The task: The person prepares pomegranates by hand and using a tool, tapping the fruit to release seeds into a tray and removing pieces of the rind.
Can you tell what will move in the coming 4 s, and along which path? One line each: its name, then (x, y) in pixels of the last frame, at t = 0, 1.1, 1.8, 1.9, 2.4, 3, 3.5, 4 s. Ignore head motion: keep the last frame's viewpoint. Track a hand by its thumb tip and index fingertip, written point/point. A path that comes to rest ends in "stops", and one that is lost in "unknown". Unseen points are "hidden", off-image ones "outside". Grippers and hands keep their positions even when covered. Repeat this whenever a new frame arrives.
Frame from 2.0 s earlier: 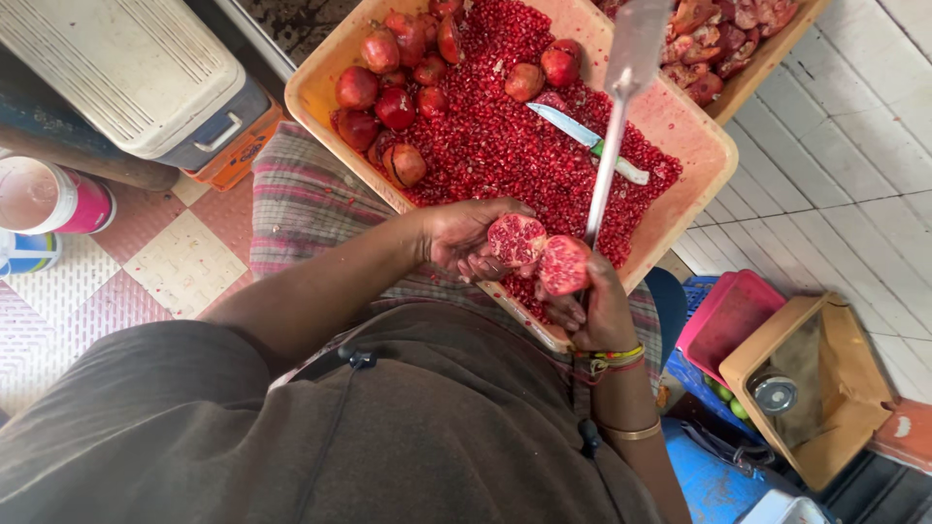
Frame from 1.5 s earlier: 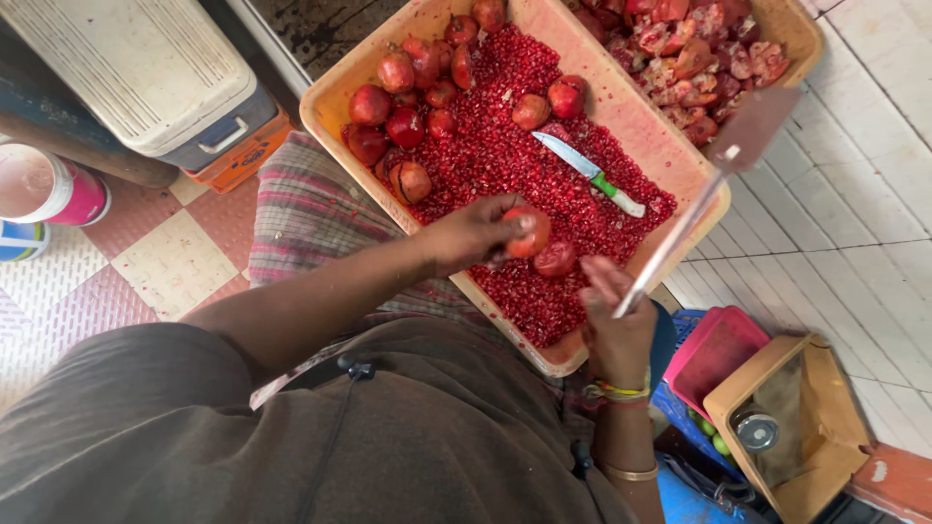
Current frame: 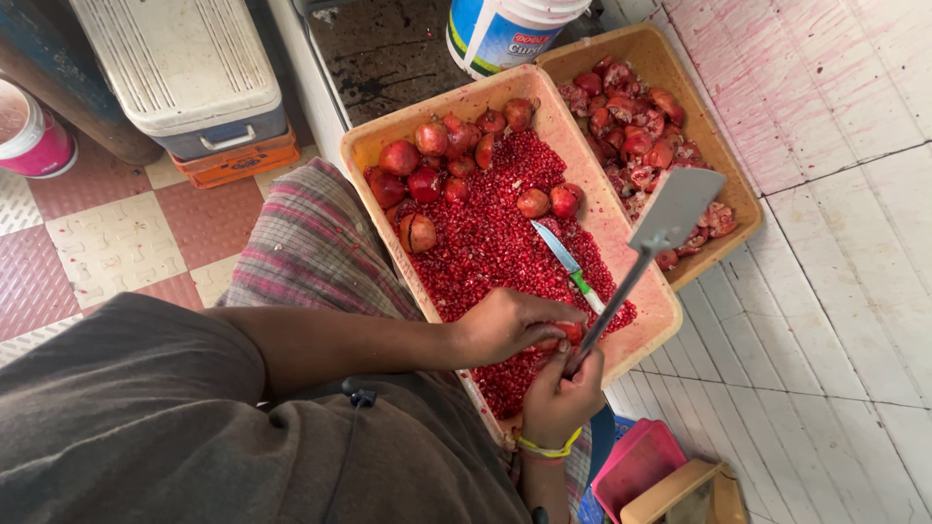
metal spatula: (638, 269) (550, 338) (598, 329) (585, 330) (524, 334) (601, 371) (681, 410) (626, 383)
pomegranate half: (562, 333) (504, 276) (511, 266) (511, 267) (510, 277) (510, 289) (653, 206) (635, 215)
pomegranate half: (529, 344) (529, 344) (529, 344) (529, 344) (529, 344) (529, 344) (529, 344) (548, 313)
left hand: (558, 335)/(586, 313) (483, 229)/(535, 253) (496, 234)/(524, 251) (503, 231)/(527, 250) (507, 240)/(535, 261) (506, 264)/(518, 269) (622, 288)/(613, 271) (544, 333)/(560, 311)
right hand: (563, 340)/(564, 343) (549, 432)/(549, 430) (566, 444)/(560, 453) (616, 506)/(590, 497) (529, 432)/(523, 448) (584, 480)/(581, 485) (608, 471)/(590, 486) (582, 464)/(571, 459)

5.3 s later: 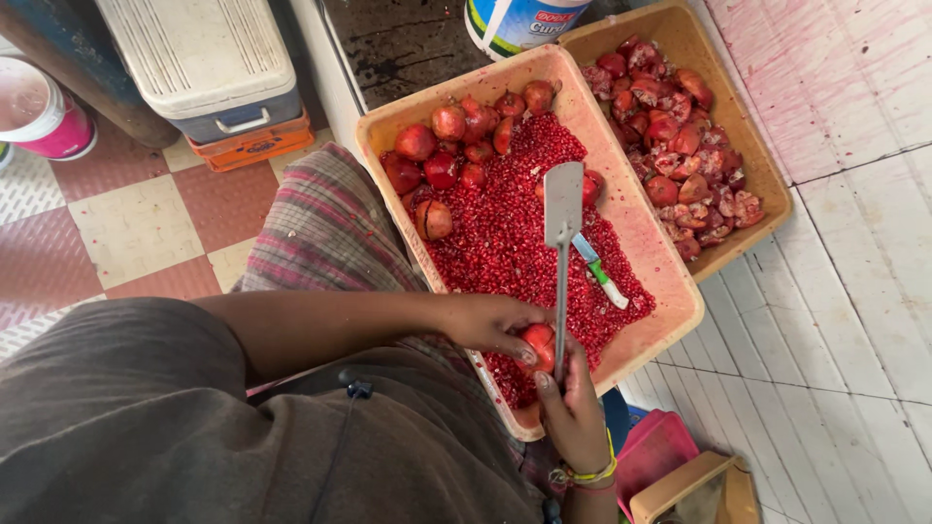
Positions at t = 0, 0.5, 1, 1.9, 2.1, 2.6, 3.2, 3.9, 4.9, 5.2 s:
metal spatula: (562, 265) (668, 292) (667, 276) (553, 316) (549, 315) (537, 312) (544, 315) (552, 320) (529, 316) (530, 322)
pomegranate half: (537, 348) (572, 336) (573, 317) (517, 256) (520, 254) (512, 272) (524, 268) (519, 261) (500, 281) (504, 281)
left hand: (530, 363)/(561, 345) (565, 350)/(576, 315) (574, 329)/(581, 308) (514, 221)/(538, 232) (512, 225)/(535, 231) (512, 234)/(534, 248) (515, 233)/(531, 246) (503, 228)/(521, 241) (504, 236)/(520, 245) (514, 240)/(528, 254)
right hand: (540, 374)/(551, 334) (566, 359)/(593, 342) (577, 345)/(607, 325) (554, 418)/(550, 417) (613, 451)/(598, 443) (542, 428)/(537, 431) (562, 428)/(555, 420) (532, 438)/(537, 436) (555, 424)/(545, 422) (568, 437)/(559, 434)

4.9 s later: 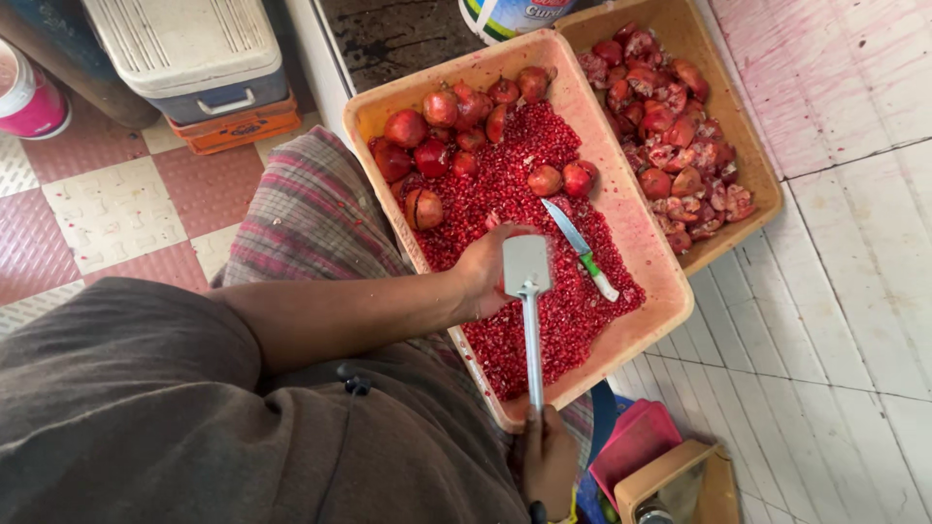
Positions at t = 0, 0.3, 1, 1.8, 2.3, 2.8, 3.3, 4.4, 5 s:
metal spatula: (530, 313) (530, 319) (540, 328) (655, 305) (647, 296) (654, 306) (659, 310) (642, 303) (640, 309)
pomegranate half: (502, 277) (505, 278) (511, 263) (715, 195) stops
left hand: (508, 232)/(524, 241) (517, 236)/(531, 250) (511, 228)/(539, 254) (510, 233)/(526, 231) (517, 226)/(522, 231) (536, 216)/(541, 224) (585, 88)/(581, 65) (653, 94)/(653, 87) (557, 172)/(563, 160)
right hand: (553, 423)/(543, 420) (566, 436)/(556, 432) (548, 433)/(541, 437) (597, 375)/(585, 390) (593, 368)/(583, 386) (592, 374)/(581, 390) (600, 370)/(592, 376) stops

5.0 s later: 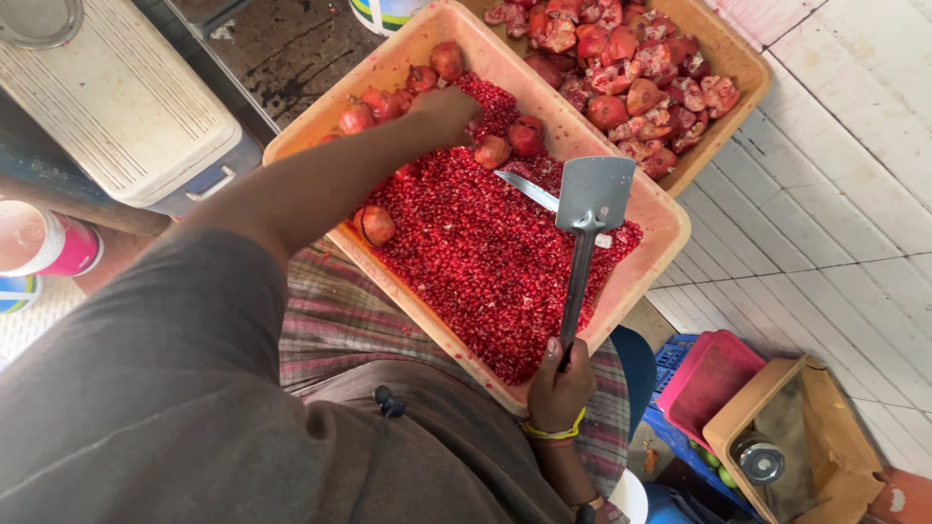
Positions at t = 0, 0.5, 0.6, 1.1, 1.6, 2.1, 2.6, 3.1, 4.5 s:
metal spatula: (581, 258) (573, 251) (578, 252) (578, 251) (594, 265) (584, 201) (595, 204) (604, 219) (478, 259)
scored orange-red pomegranate: (492, 151) (492, 151) (492, 151) (492, 154) (490, 170) (487, 251) (485, 285) (488, 295) (453, 232)
left hand: (467, 143)/(469, 129) (482, 121)/(487, 123) (534, 40)/(527, 48) (492, 163)/(490, 137) (485, 194)/(490, 155) (447, 285)/(449, 190) (437, 293)/(454, 244) (440, 325)/(451, 252) (447, 261)/(454, 217)
right hand: (555, 338)/(557, 351) (551, 344)/(553, 355) (553, 345)/(556, 356) (551, 347)/(552, 356) (547, 362)/(545, 367) (491, 341)/(516, 311) (456, 345)/(502, 298) (470, 355)/(509, 307) (553, 252)/(555, 233)

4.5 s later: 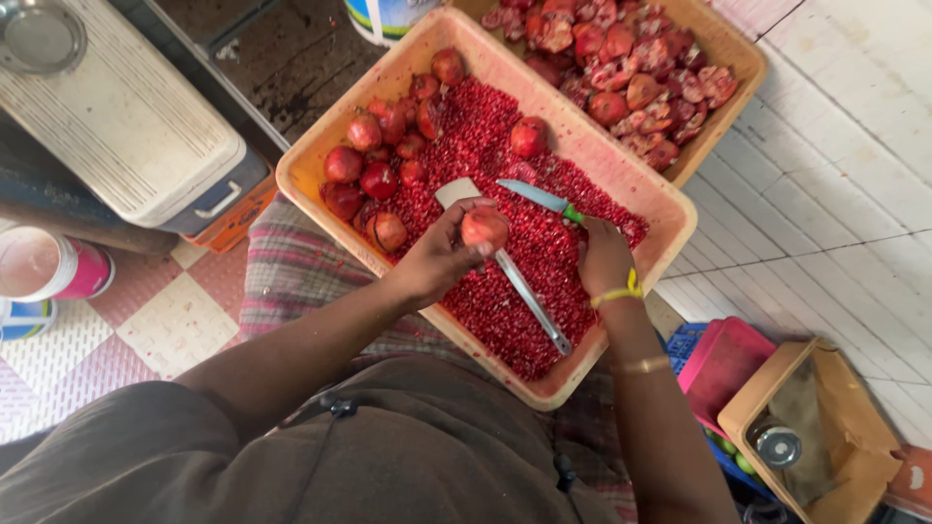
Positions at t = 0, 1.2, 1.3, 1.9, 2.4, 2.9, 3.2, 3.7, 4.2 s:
metal spatula: (504, 262) (504, 262) (504, 262) (504, 262) (504, 262) (504, 262) (504, 262) (511, 256) (547, 247)
knife with green and white handle: (562, 207) (603, 95) (604, 100) (601, 122) (593, 127) (598, 135) (583, 160) (573, 181) (573, 181)
scored orange-red pomegranate: (484, 229) hidden hidden (528, 122) (538, 112) (551, 99) (494, 162) (510, 217) (492, 233)
left hand: (487, 251)/(490, 209) (585, 112)/(582, 88) (585, 113)/(581, 88) (585, 105)/(581, 89) (578, 119)/(578, 92) (552, 133)/(565, 77) (490, 187)/(487, 137) (496, 236)/(506, 187) (489, 264)/(498, 206)
right hand: (582, 242)/(583, 224) (596, 135)/(606, 128) (602, 153)/(610, 142) (606, 156)/(615, 144) (596, 162)/(603, 148) (614, 152)/(616, 143) (593, 179)/(610, 157) (525, 315)/(541, 303) (550, 298)/(555, 293)

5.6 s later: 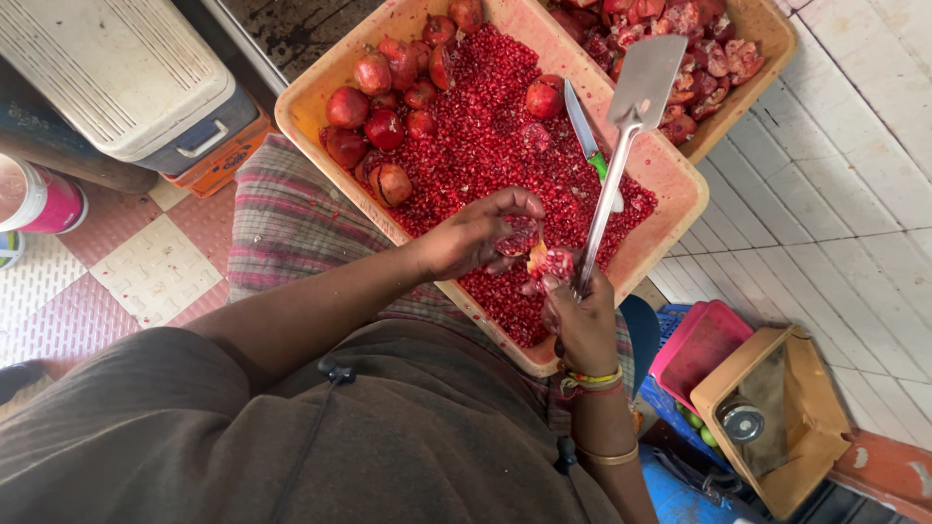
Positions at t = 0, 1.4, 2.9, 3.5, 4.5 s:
metal spatula: (615, 167) (618, 173) (638, 214) (622, 221) (682, 237)
scored orange-red pomegranate: (534, 250) (539, 244) hidden (537, 139) (504, 173)
left hand: (510, 228)/(538, 215) (491, 230)/(544, 196) (594, 79)/(589, 70) (528, 169)/(539, 129) (505, 189)/(505, 163)
right hand: (550, 277)/(551, 257) (576, 267)/(564, 260) (591, 289)/(579, 276) (603, 309)/(576, 289) (596, 311)/(600, 308)

